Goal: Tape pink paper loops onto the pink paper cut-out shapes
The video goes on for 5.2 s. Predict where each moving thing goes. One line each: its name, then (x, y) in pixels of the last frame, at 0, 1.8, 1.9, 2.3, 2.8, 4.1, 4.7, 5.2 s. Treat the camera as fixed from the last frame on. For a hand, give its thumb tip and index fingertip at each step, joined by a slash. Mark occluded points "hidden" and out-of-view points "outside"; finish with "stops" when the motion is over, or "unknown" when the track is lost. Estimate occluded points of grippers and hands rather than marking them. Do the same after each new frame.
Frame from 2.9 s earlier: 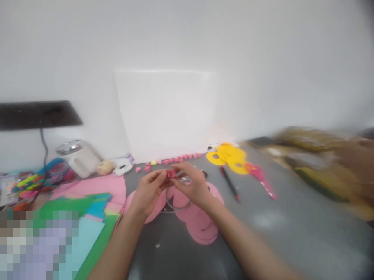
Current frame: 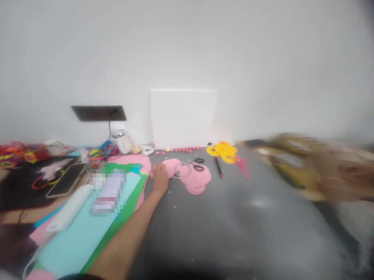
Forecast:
thin tape roll: (183, 170) (183, 170) (183, 170) (173, 159) (173, 157) (168, 166) stops
pink paper spiral: (188, 174) (188, 174) (188, 174) (188, 174) (188, 174) (188, 170) (181, 172) (179, 166)
left hand: (162, 172)/(166, 167) (180, 177)/(183, 177) (181, 174)/(183, 175) (172, 156)/(174, 157) (171, 155)/(172, 156) (182, 168)/(186, 169) (178, 165)/(179, 166) (176, 158)/(177, 159)

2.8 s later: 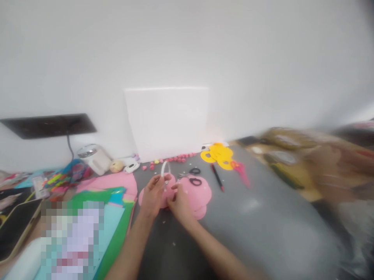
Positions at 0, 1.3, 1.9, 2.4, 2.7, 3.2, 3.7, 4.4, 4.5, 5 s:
thin tape roll: (165, 174) (160, 180) (160, 180) (160, 180) hidden hidden hidden hidden hidden hidden
pink paper spiral: (185, 187) (186, 192) (177, 195) (174, 186) (174, 185) (173, 187) (172, 188) (171, 189) (171, 189) (168, 188)
left hand: (163, 177)/(165, 177) (179, 191)/(184, 190) (173, 186)/(174, 187) (169, 176)/(171, 175) (169, 175)/(170, 175) (171, 174)/(170, 175) (169, 175)/(170, 177) stops
right hand: (169, 199)/(171, 190) (197, 194)/(193, 186) (180, 181)/(179, 183) (175, 169)/(172, 173) (176, 171)/(172, 174) (176, 175)/(172, 172) (175, 176)/(171, 174) (174, 177)/(170, 175) (173, 178)/(169, 176) (168, 176)/(166, 174)

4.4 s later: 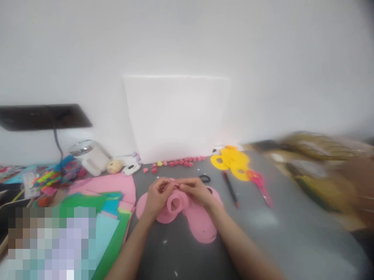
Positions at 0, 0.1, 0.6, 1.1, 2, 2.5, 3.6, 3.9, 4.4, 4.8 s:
right hand: (180, 188)/(175, 184) (179, 189)/(174, 185) (172, 185)/(170, 182) (176, 184)/(171, 182) (176, 185)/(171, 184) (175, 187)/(173, 185) (177, 187)/(176, 178) (178, 186)/(176, 178) (178, 187)/(177, 178) (181, 185)/(177, 176)

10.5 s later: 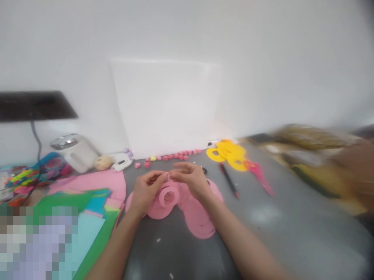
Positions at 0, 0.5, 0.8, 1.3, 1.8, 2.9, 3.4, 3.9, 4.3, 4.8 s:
pink paper spiral: (169, 195) (169, 195) (168, 195) (167, 194) (167, 194) (168, 196) (170, 197) (171, 200) (174, 198) (179, 209)
left hand: (167, 176)/(167, 175) (168, 175)/(168, 177) (167, 174)/(167, 176) (166, 174)/(166, 176) (166, 174)/(166, 176) (167, 175)/(167, 177) (168, 177)/(169, 178) (170, 177)/(172, 179) (170, 177)/(173, 182) (174, 180)/(176, 187)
right hand: (172, 175)/(173, 167) (171, 177)/(172, 168) (172, 175)/(172, 166) (173, 173)/(171, 166) (173, 173)/(172, 166) (171, 175)/(172, 167) (170, 178)/(174, 171) (169, 181)/(176, 175) (169, 180)/(176, 176) (170, 184)/(175, 178)

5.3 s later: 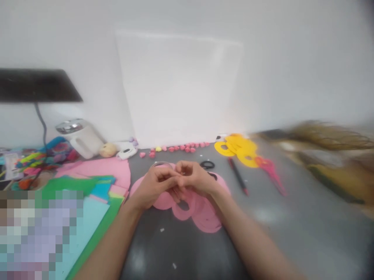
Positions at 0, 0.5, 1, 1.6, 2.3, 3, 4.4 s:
pink paper spiral: (183, 205) (182, 205) (181, 200) (180, 200) (176, 181) (180, 188) (177, 176)
left hand: (184, 180)/(184, 187) (183, 178)/(182, 187) (172, 167)/(175, 172) (173, 168)/(179, 168) (172, 166)/(176, 173) (172, 167)/(175, 168) (170, 166)/(170, 176)
right hand: (176, 184)/(180, 176) (174, 189)/(185, 179) (174, 167)/(170, 166) (182, 162)/(177, 163) (180, 160)/(181, 160) (176, 163)/(180, 161) (183, 160)/(183, 155)

